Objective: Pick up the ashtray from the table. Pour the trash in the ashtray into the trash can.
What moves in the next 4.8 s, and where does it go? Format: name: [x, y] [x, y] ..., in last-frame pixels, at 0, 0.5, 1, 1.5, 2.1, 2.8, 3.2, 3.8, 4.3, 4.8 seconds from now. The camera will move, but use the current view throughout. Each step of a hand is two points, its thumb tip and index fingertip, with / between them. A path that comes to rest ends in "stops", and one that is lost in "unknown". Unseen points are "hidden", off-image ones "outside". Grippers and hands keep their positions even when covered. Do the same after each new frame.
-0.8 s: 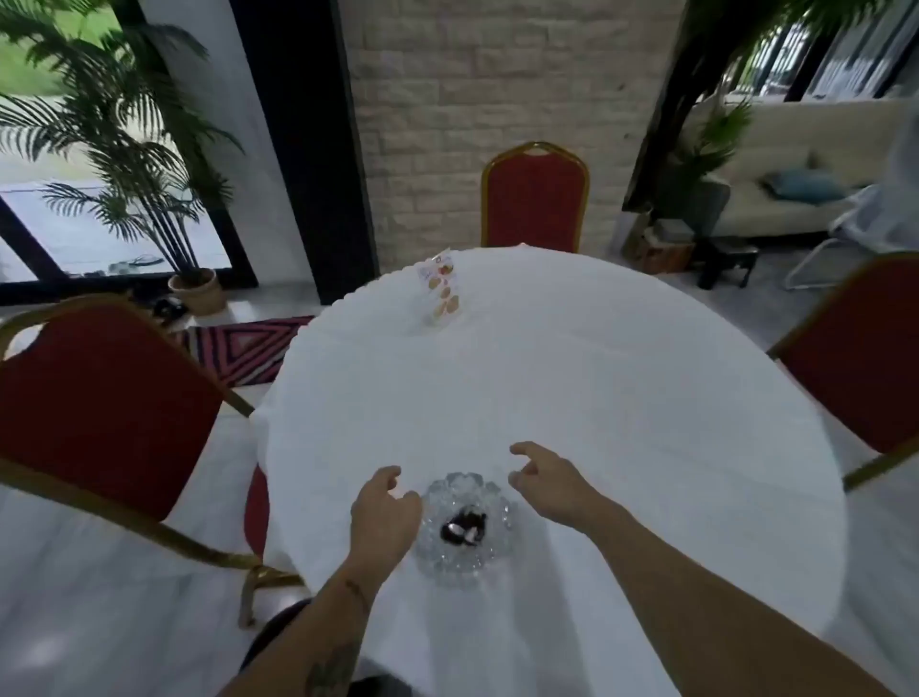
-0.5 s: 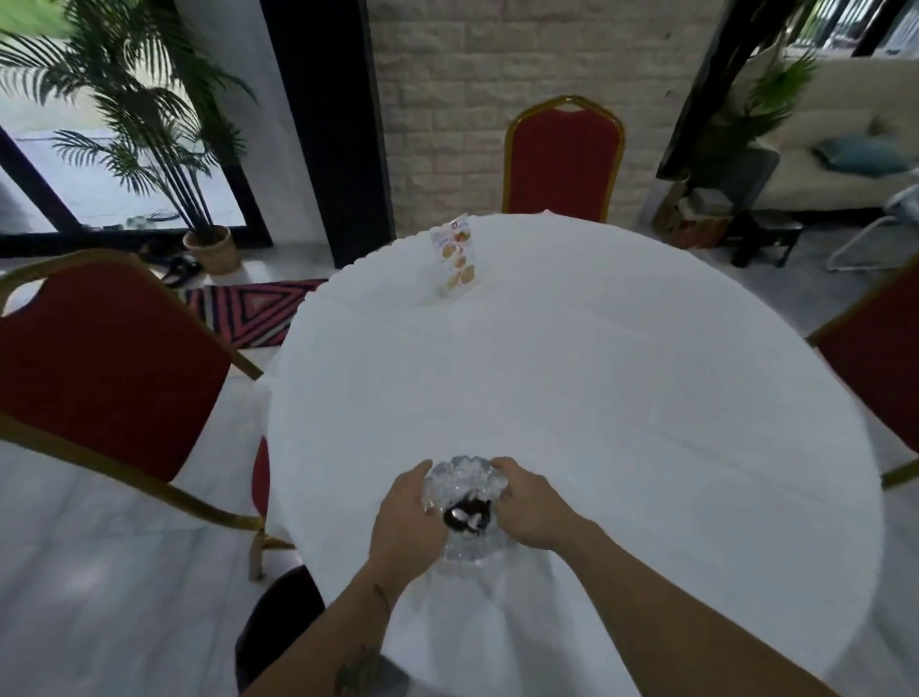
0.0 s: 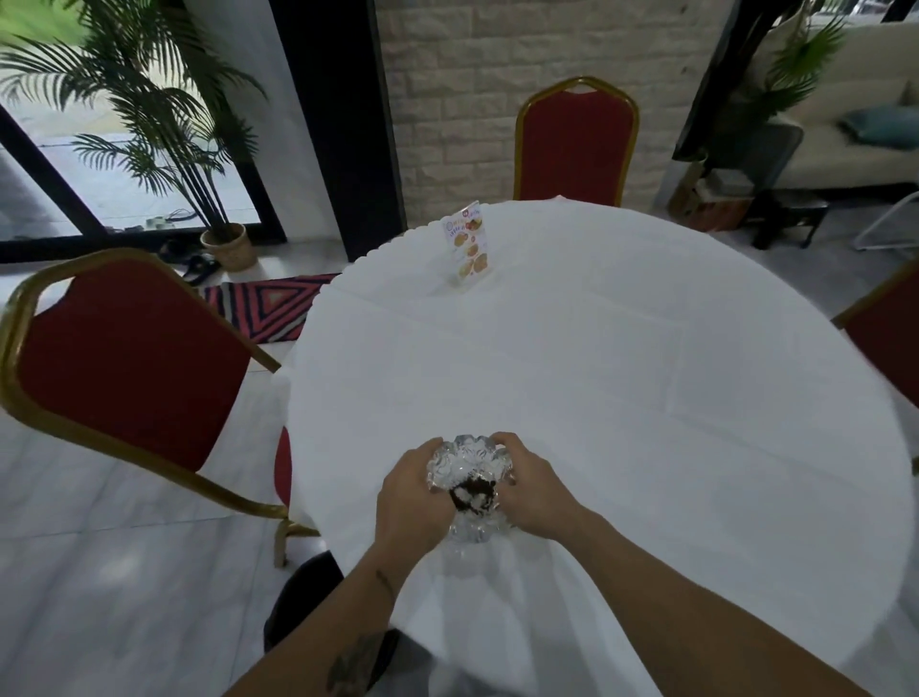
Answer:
clear glass ashtray: [471, 486] [312, 540] [69, 679] [173, 653] [299, 616] [302, 639] [303, 646] [288, 645] stops
left hand: [448, 490]/[449, 444] [286, 535]/[300, 483] [51, 650]/[63, 612] [152, 639]/[163, 596] [288, 607]/[297, 575] [291, 646]/[302, 627] [280, 650]/[300, 632] [273, 647]/[286, 632] [269, 645]/[284, 629] [263, 646]/[281, 627]
right hand: [510, 482]/[487, 443] [380, 519]/[358, 465] [171, 638]/[160, 579] [218, 632]/[227, 581] [326, 613]/[311, 585] [335, 643]/[326, 617] [337, 651]/[323, 621] [328, 636]/[304, 621] [324, 639]/[302, 616] [332, 633]/[303, 613]

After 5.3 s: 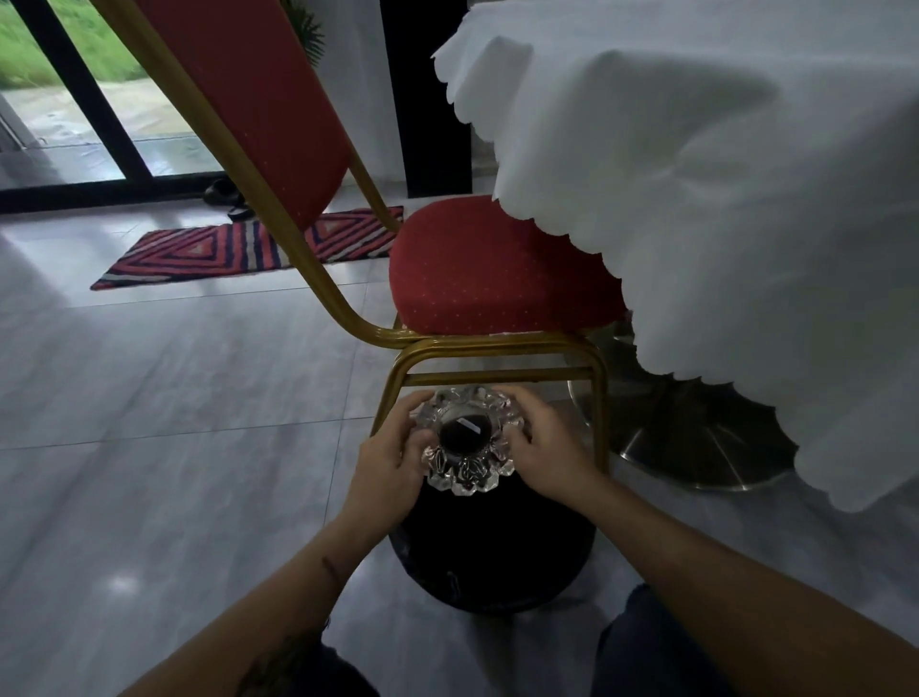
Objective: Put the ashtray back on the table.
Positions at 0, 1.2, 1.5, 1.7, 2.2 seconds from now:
clear glass ashtray: [465, 438] outside outside outside outside
left hand: [424, 429]/[435, 393] outside outside outside outside
right hand: [504, 425]/[481, 385] outside outside outside outside

